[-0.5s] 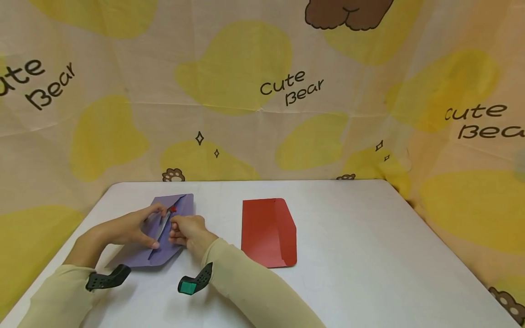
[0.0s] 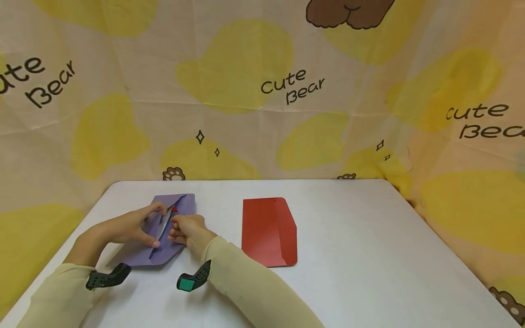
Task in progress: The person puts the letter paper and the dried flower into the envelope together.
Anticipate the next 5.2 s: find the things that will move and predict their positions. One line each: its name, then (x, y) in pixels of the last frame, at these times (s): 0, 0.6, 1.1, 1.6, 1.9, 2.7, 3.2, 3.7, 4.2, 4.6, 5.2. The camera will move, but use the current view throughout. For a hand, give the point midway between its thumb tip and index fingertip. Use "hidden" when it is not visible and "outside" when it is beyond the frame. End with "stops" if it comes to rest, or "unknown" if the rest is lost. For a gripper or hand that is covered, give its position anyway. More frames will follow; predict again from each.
right hand: (169, 222) (168, 222) (166, 222) (165, 222) (163, 221) (173, 219) (181, 216) (190, 209) (202, 210) (219, 211) (248, 204)

